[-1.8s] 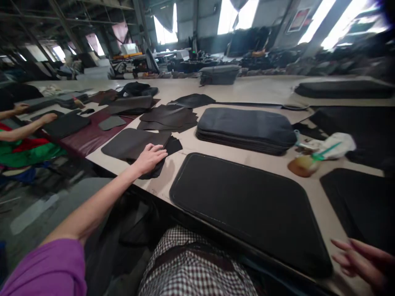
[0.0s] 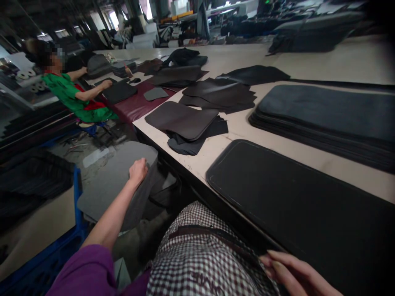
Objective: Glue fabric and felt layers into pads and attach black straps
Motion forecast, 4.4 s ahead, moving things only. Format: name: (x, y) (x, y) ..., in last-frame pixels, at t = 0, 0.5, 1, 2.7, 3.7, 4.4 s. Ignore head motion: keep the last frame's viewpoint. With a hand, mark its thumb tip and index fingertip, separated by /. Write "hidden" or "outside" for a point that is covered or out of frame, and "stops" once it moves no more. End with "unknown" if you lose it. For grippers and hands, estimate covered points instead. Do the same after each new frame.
grey felt sheet: (113, 181) (115, 182) (112, 183) (105, 166) stops
left hand: (145, 166)/(146, 162) (142, 164)/(140, 161) (136, 161)/(134, 158) stops

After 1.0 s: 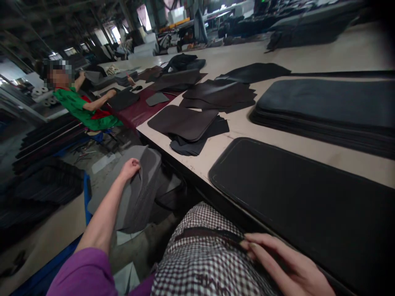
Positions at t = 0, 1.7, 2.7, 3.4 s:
grey felt sheet: (118, 185) (111, 169) stops
right hand: (247, 248)/(238, 235) (143, 166)/(144, 167) stops

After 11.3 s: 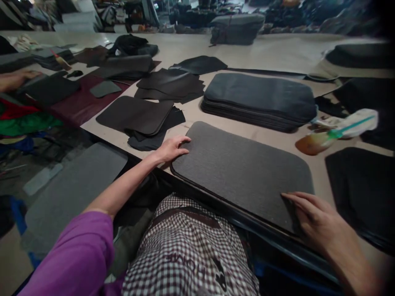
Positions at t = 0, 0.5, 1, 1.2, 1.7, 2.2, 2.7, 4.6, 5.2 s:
glue bottle with green nozzle: (314, 143) (314, 143) (314, 143) (314, 143) (314, 143) (314, 143) (314, 143) (321, 138) (234, 133)
left hand: (188, 152)/(191, 142) (187, 153)/(191, 143) (217, 159)/(218, 142) (262, 198)/(265, 170) (204, 148)/(198, 133) (221, 161)/(222, 144) (219, 159)/(221, 144) (215, 162)/(219, 146) (221, 165)/(219, 148)
right hand: (294, 207)/(283, 196) (295, 206)/(284, 196) (286, 206)/(283, 196) (286, 207)/(283, 196) (286, 204)/(282, 195) (299, 203)/(290, 196) (250, 162)/(259, 149) (310, 138)/(332, 135) (237, 134)/(238, 122)

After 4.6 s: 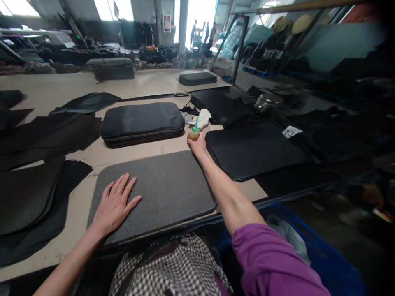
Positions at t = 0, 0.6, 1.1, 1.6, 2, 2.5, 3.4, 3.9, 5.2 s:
glue bottle with green nozzle: (194, 135) (130, 169) (108, 202) (105, 189) (113, 165) (113, 164) (112, 163) (117, 163) (225, 146)
left hand: (139, 197)/(136, 179) (141, 200)/(135, 182) (149, 207)/(141, 189) (147, 208)/(138, 187) (145, 208)/(138, 187) (147, 207)/(139, 187) (146, 207)/(138, 187) (147, 207)/(140, 186) (137, 201)/(137, 188)
right hand: (188, 138)/(196, 132) (126, 175)/(128, 159) (102, 214)/(99, 192) (99, 199)/(96, 182) (106, 170)/(108, 157) unknown

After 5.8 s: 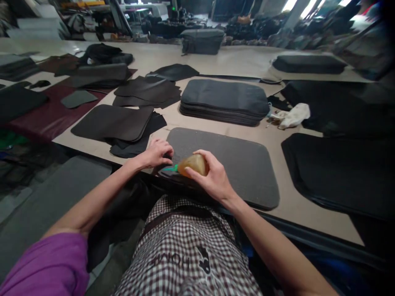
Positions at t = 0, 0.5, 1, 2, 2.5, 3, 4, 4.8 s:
glue bottle with green nozzle: (191, 166) (209, 174) (311, 205) (331, 173) (321, 167) (352, 223) (283, 202) hidden
left hand: (172, 163)/(170, 158) (172, 164)/(170, 157) (173, 162)/(168, 154) (223, 166)/(225, 151) (228, 170)/(230, 157) (229, 170)/(230, 157) (188, 164)/(189, 158) (181, 153)/(185, 152)
right hand: (185, 170)/(192, 156) (202, 179)/(205, 162) (303, 208)/(308, 189) (329, 174)/(341, 167) (315, 165)/(329, 161) (348, 221)/(363, 216) (278, 204)/(283, 188) unknown

